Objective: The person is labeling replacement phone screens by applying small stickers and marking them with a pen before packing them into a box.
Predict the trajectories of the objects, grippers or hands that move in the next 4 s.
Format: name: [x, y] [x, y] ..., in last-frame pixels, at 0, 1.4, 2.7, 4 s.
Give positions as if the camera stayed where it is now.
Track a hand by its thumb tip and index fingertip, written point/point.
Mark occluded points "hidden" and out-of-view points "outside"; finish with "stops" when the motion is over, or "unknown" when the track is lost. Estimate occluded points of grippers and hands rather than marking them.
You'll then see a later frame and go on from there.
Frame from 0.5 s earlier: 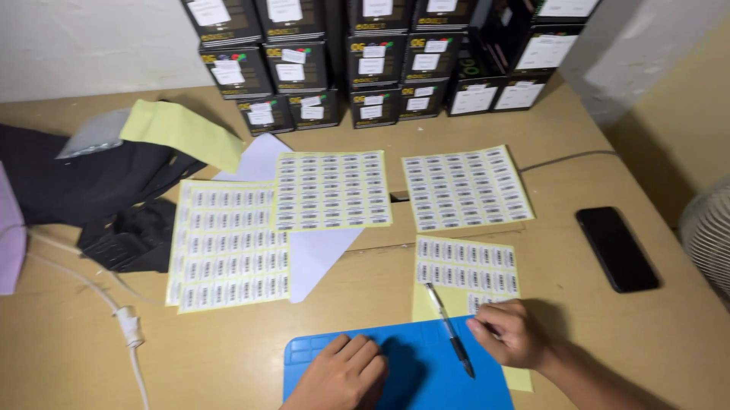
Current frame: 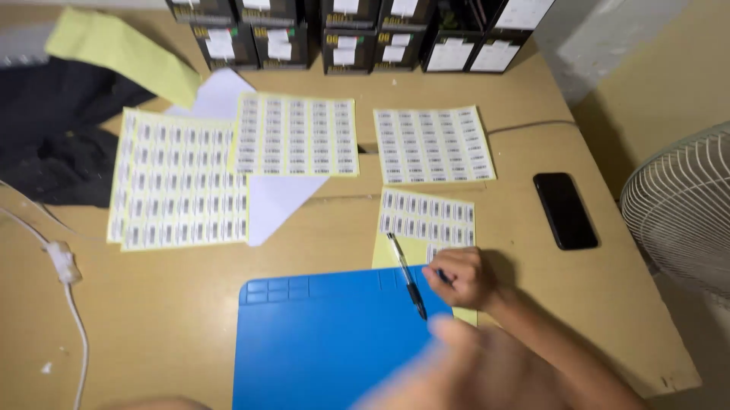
black OG phone screen box: [449, 48] [449, 48] [488, 141] [316, 250]
left hand: [452, 357]/[425, 354] [359, 258]/[368, 240] [346, 229]/[360, 204] [209, 260]/[230, 201]
right hand: [425, 269]/[439, 283] [466, 176]/[468, 160] [473, 202]/[548, 158] [352, 282]/[378, 203]

